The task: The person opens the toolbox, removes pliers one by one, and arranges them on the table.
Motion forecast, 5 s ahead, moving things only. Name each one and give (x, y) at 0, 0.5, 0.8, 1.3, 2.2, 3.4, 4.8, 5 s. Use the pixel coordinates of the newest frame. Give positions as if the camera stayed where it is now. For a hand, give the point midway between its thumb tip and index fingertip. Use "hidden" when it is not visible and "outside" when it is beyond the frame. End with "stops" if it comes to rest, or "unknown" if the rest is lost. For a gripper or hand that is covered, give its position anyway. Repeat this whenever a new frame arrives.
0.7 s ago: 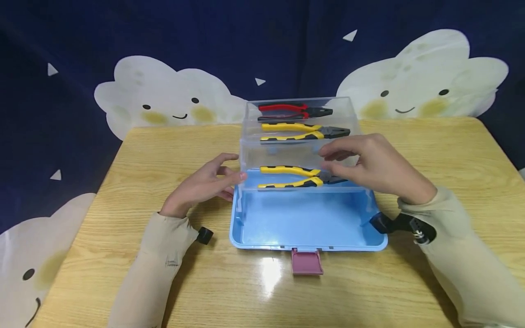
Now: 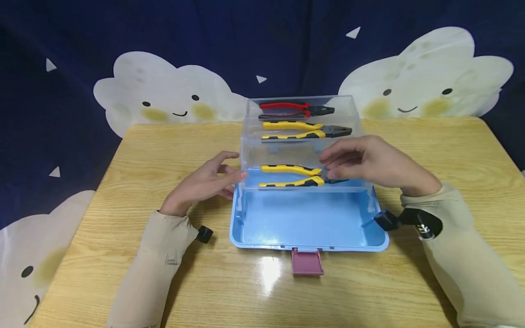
yellow and black pliers: (304, 176) (304, 176) (305, 176) (307, 175) (307, 172) (310, 172) (317, 159) (319, 159)
right hand: (325, 167) (324, 174) (323, 174) (323, 172) (312, 168) (311, 166) (322, 158) (323, 156)

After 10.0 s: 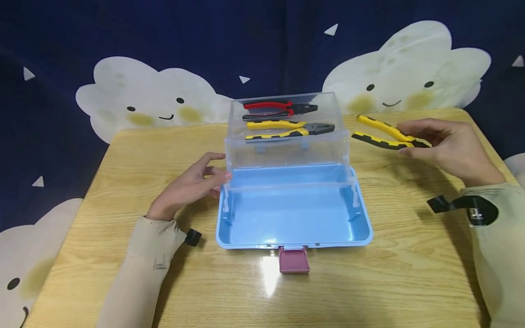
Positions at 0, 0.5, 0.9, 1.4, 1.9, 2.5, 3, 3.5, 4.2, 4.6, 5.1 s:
yellow and black pliers: (395, 137) (392, 139) (389, 143) (387, 147) (385, 149) (384, 150) (338, 145) stops
right hand: (400, 138) (399, 139) (396, 143) (393, 149) (392, 152) (391, 151) (393, 141) (374, 130) (317, 115) (303, 115) (295, 124)

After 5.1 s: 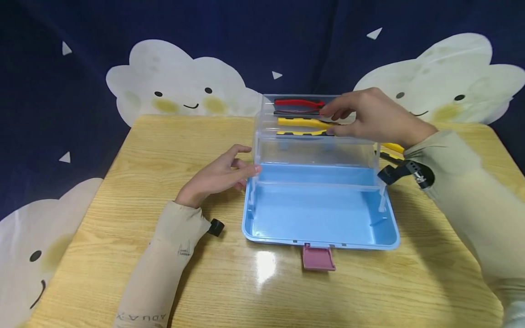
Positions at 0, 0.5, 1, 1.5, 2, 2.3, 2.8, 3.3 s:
yellow and black pliers: (319, 127) (319, 127) (319, 127) (319, 127) (321, 127) (322, 126) (324, 123) (327, 117)
right hand: (328, 124) (326, 127) (325, 125) (323, 124) (325, 122) (328, 124) (331, 123) (337, 119)

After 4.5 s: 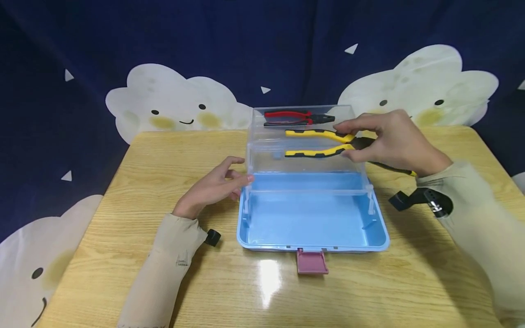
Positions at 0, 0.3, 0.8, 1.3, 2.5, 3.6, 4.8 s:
yellow and black pliers: hidden (335, 148) (346, 150) (358, 154) (389, 160) (416, 157) (406, 165)

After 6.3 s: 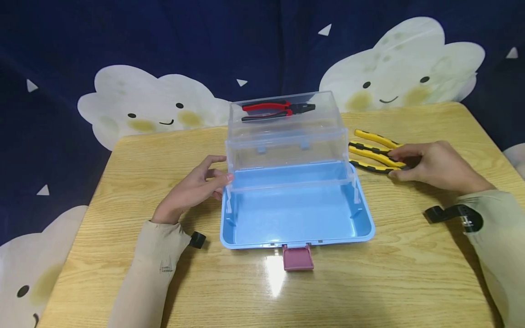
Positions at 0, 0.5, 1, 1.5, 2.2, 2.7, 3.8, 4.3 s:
right hand: (391, 166) (390, 166) (389, 166) (389, 166) (390, 163) (397, 154) (388, 153) (376, 149)

